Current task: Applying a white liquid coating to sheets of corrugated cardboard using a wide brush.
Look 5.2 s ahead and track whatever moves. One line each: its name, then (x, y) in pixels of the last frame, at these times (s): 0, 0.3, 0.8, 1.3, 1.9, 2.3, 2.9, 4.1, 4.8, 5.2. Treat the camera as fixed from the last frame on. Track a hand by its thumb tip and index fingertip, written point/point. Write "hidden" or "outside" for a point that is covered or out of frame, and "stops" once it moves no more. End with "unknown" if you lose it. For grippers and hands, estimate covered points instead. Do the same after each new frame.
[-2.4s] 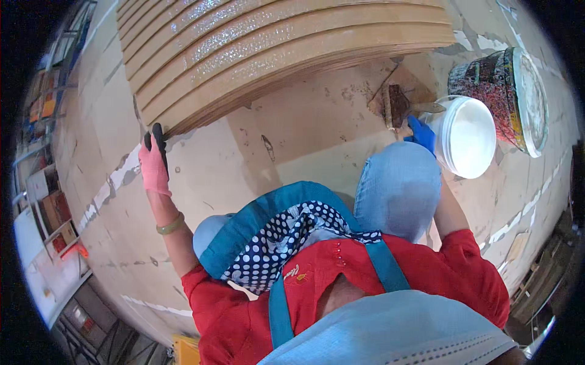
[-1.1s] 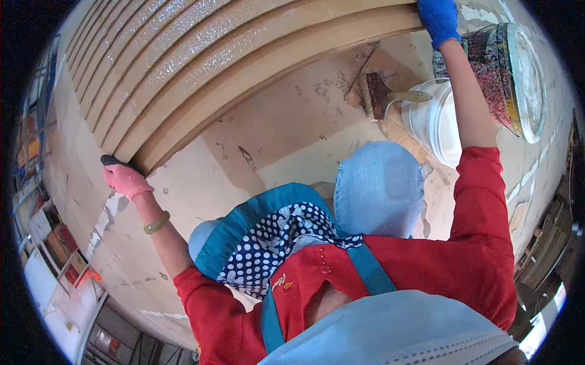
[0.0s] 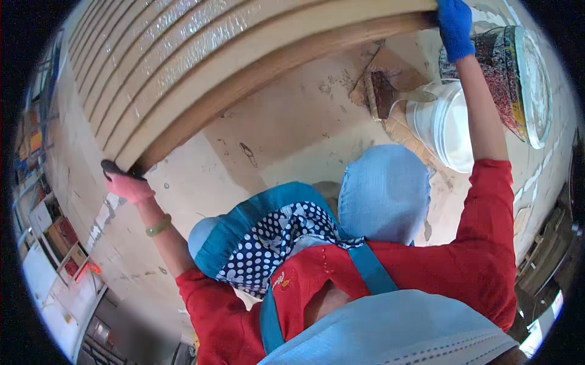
stack of corrugated cardboard sheets: (219, 32) (221, 35) (232, 36) (223, 29) (226, 37) (233, 36) (234, 21) outside (237, 29) (222, 29)
left hand: (107, 158)/(109, 148) (110, 153)/(114, 153) (125, 144)/(135, 151) (108, 158)/(112, 151) (114, 146)/(117, 143) (112, 130)/(116, 130) (119, 109)/(123, 119) (81, 100)/(86, 97) (73, 125)/(76, 127) (128, 155)/(140, 153)
right hand: outside outside (431, 5)/outside outside outside outside outside outside unknown

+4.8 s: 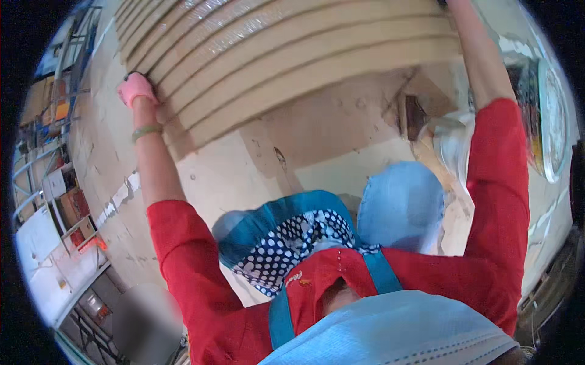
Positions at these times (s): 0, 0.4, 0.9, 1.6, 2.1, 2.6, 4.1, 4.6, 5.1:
stack of corrugated cardboard sheets: (270, 41) (262, 41) (266, 36) (257, 55) (276, 61) (275, 55) (251, 49) (267, 58) (264, 38)
left hand: (98, 112)/(101, 114) (152, 150)/(164, 150) (133, 157)/(137, 145) (140, 139)/(144, 139) (141, 133)/(142, 138) (147, 108)/(152, 121) (139, 138)/(143, 140) (154, 144)/(165, 152) (147, 148)/(135, 145)
right hand: outside (449, 17)/(447, 21) (464, 13)/(451, 13) (442, 0)/(443, 14) (441, 2)/(443, 8) (434, 1)/outside (442, 4)/(443, 12) (454, 27)/(450, 25) (462, 22)/(459, 17)

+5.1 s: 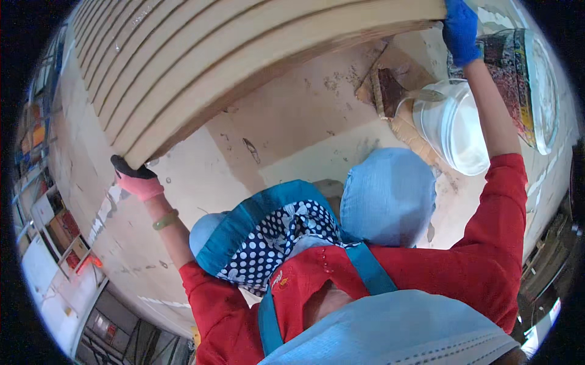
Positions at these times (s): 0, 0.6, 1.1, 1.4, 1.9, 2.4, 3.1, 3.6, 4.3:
stack of corrugated cardboard sheets: (224, 26) (226, 32) (224, 49) (220, 41) (223, 31) (221, 23) (206, 22) (213, 9) outside
left hand: (124, 153)/(113, 152) (126, 140)/(123, 142) (116, 131)/(121, 137) (121, 101)/(131, 103) (119, 114)/(125, 112) (124, 123)/(123, 117) (113, 111)/(117, 106) (111, 93)/(109, 96) (109, 82)/(111, 84)

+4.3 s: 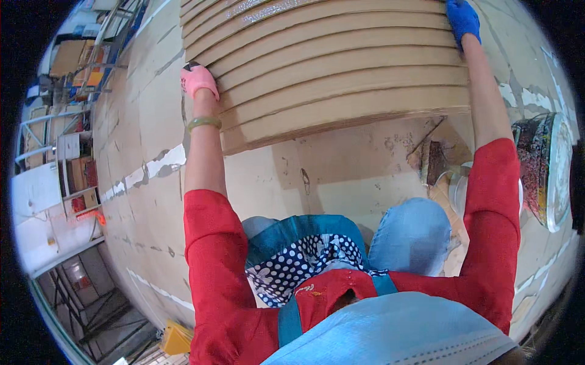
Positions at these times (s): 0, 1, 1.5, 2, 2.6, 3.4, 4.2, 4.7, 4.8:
stack of corrugated cardboard sheets: (320, 41) (317, 57) stops
wide wooden-handled brush: (441, 164) (441, 164) (440, 164) (500, 200) (500, 197) (496, 215) (467, 150) (278, 104) (277, 106)
left hand: (188, 70)/(187, 73) (202, 99)/(201, 88) (203, 78)/(194, 87) (199, 76)/(191, 87) (197, 76)/(192, 86) (199, 75)/(195, 84) (198, 53)/(189, 46) (209, 46)/(197, 43) (208, 46)/(197, 43)
right hand: outside/(450, 2) (432, 180)/(434, 175) (436, 152)/(432, 154) (506, 195)/(502, 192) (507, 198)/(503, 192) (479, 218)/(482, 207) (479, 149)/(482, 134) (304, 45)/(313, 55) (306, 49)/(318, 59)

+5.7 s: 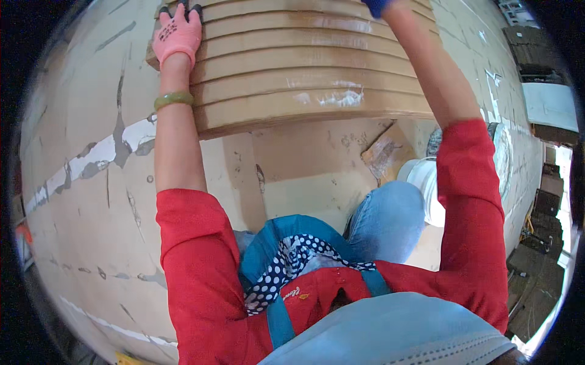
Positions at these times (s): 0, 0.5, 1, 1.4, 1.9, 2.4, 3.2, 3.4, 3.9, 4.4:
wide wooden-handled brush: (311, 13) outside (285, 47) (283, 66) (270, 47) (285, 102) (382, 27) (396, 18) (427, 62) hidden
left hand: (191, 10)/(176, 3) (191, 13)/(175, 7) (190, 16)/(175, 11) (192, 12)/(177, 8) (194, 6)/(178, 2) (187, 12)/(170, 6) (178, 14)/(162, 9) stops
right hand: outside outside (269, 12)/(282, 15) (269, 60)/(279, 57) (260, 34)/(268, 31) (272, 96)/(281, 82) outside outside (441, 52)/(432, 39) outside

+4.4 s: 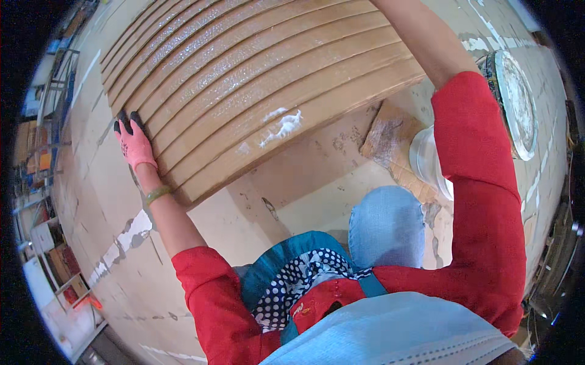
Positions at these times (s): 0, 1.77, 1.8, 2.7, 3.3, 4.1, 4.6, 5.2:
wide wooden-handled brush: hidden (231, 14) (233, 29) (188, 93) (258, 127) (246, 186) (216, 158) (190, 130)
right hand: outside (192, 3)/outside (183, 23)/(203, 23) (157, 97)/(164, 83) (256, 124)/(250, 123) (239, 185)/(237, 181) (141, 46)/(148, 36) (147, 76)/(153, 61)

